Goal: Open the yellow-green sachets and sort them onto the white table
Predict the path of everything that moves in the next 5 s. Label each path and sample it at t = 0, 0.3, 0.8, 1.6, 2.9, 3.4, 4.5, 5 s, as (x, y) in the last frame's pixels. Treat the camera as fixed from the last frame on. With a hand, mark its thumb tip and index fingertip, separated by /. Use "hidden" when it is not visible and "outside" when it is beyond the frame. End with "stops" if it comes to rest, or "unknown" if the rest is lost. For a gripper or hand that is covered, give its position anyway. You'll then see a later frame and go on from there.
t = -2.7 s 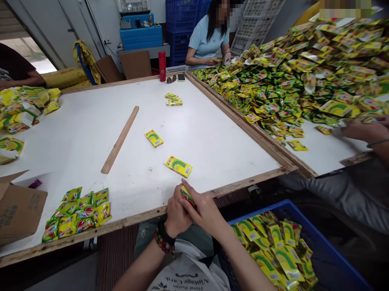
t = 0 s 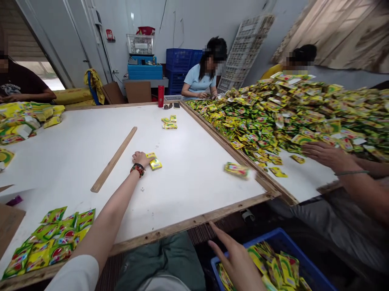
wooden stick: (114, 159) (114, 159) (114, 159) (114, 159) (114, 159) (114, 159) (116, 156) (146, 125)
small yellow-green box: (152, 160) (172, 193) (170, 216) (180, 228) hidden hidden hidden hidden
small yellow-green box: (236, 170) (236, 170) (236, 170) (236, 170) (179, 195) (182, 228) hidden hidden
left hand: (157, 155)/(149, 155) (167, 176)/(165, 181) (179, 221)/(166, 204) (191, 236)/(183, 216) (182, 207)/(174, 185) (187, 230)/(179, 214) (110, 176)/(105, 172) (143, 138)/(140, 135)
right hand: (214, 240)/(209, 223) (169, 206)/(178, 182) (177, 225)/(171, 204) (181, 223)/(176, 211) (183, 192)/(184, 196) (181, 224)/(176, 208) unknown

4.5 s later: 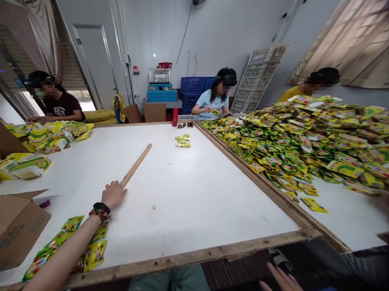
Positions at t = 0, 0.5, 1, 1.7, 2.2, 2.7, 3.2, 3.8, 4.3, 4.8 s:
wooden stick: (132, 171) (160, 143) (189, 148) (137, 163) (120, 173) stops
small yellow-green box: hidden (194, 140) (222, 153) (223, 213) (222, 204) (182, 252) (186, 251) (186, 251) hidden hidden
small yellow-green box: hidden (187, 139) (214, 154) (215, 224) (215, 224) (215, 224) (215, 224) (215, 224) (210, 221) (199, 252)
small yellow-green box: hidden (181, 136) (203, 154) (191, 211) stops
small yellow-green box: (183, 145) (183, 145) (196, 158) (196, 235) stops
left hand: (124, 189)/(120, 185) (156, 154)/(154, 151) (172, 152)/(175, 149) (122, 179)/(121, 176) (154, 210)/(151, 192) (191, 253)/(179, 229) (194, 255)/(184, 234) (195, 259)/(193, 242) (196, 245)/(198, 236) (203, 264)/(189, 228)

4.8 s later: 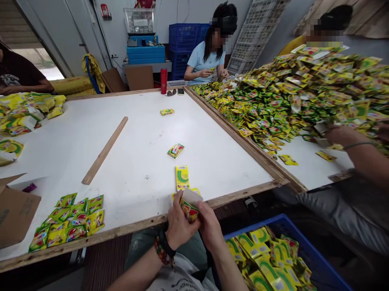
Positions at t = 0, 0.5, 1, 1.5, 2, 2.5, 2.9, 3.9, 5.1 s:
small yellow-green box: (190, 208) (189, 212) (242, 244) hidden hidden hidden hidden hidden hidden
small yellow-green box: (182, 177) (182, 177) (182, 176) (177, 179) (177, 212) (178, 206) (178, 226) hidden hidden
small yellow-green box: (184, 195) (184, 195) (184, 195) (184, 195) (184, 195) (184, 195) (184, 195) (189, 194) (184, 206)
left hand: (194, 215)/(181, 191) (199, 222)/(187, 195) (179, 194)/(195, 183) (182, 190)/(186, 178) (185, 214)/(175, 197) (185, 214)/(173, 194) (186, 245)/(175, 213) (191, 211)/(178, 180) (190, 216)/(187, 196)
right hand: (199, 202)/(187, 197) (191, 203)/(186, 195) (226, 221)/(223, 212) (185, 180)/(178, 177) (176, 206)/(171, 194) (173, 207)/(168, 191) (187, 246)/(193, 201) (186, 195)/(183, 185) (187, 213)/(180, 198)

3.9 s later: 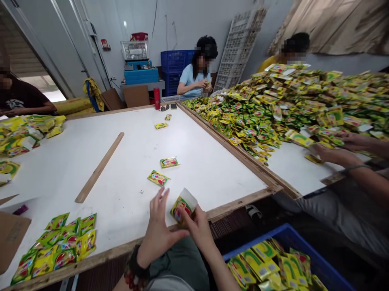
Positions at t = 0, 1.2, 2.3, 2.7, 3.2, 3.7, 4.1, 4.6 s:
small yellow-green box: (183, 207) (176, 220) hidden hidden hidden hidden hidden hidden
small yellow-green box: (169, 162) (169, 162) (169, 162) (169, 162) (169, 162) (172, 167) (170, 214) (176, 217)
small yellow-green box: (158, 178) (158, 178) (169, 205) (168, 225) (169, 219) hidden hidden hidden
left hand: (185, 226)/(171, 193) (185, 232)/(181, 209) (173, 212)/(169, 193) (177, 224)/(168, 207) (181, 228)/(179, 208) (178, 170)/(175, 163) (176, 218)/(166, 198) (184, 225)/(178, 209)
right hand: (179, 208)/(176, 198) (180, 228)/(173, 212) (175, 203)/(166, 204) (164, 221)/(160, 209) (172, 221)/(164, 207) (212, 220)/(209, 211) (178, 209)/(171, 204) (175, 212)/(171, 203)

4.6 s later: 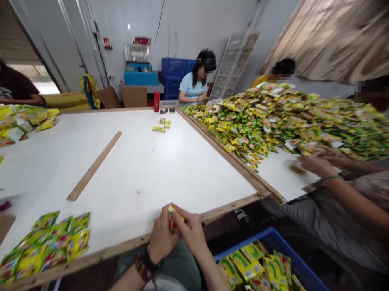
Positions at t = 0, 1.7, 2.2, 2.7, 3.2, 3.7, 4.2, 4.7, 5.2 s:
bunch of yellow-green boxes: hidden hidden (266, 102) (255, 105) (228, 119) (123, 183) (114, 188) stops
few yellow-green sachets: hidden hidden hidden hidden hidden hidden (76, 244) (68, 243) (95, 232)
right hand: (173, 214)/(169, 205) (266, 125)/(276, 128) (286, 96)/(278, 103) (264, 102)/(261, 102) (229, 122)/(227, 122) (126, 176)/(125, 180) (117, 209)/(118, 208) (78, 248)/(75, 241) (93, 229)/(99, 220)

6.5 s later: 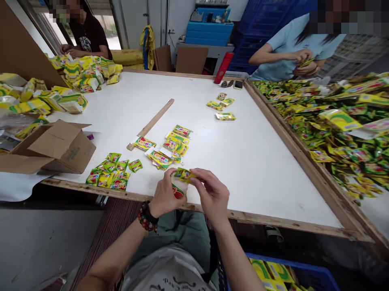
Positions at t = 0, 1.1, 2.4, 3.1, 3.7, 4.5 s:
few yellow-green sachets: hidden (121, 179) (117, 179) (127, 177) (178, 184) (201, 179)
small yellow-green box: hidden hidden hidden (157, 158) (163, 155) (172, 174)
left hand: (181, 191)/(176, 171) (182, 198)/(172, 180) (119, 178)/(119, 173) (126, 171)/(130, 171) (156, 153)/(164, 144) (173, 179)/(178, 162)
right hand: (194, 180)/(190, 174) (182, 193)/(181, 175) unknown

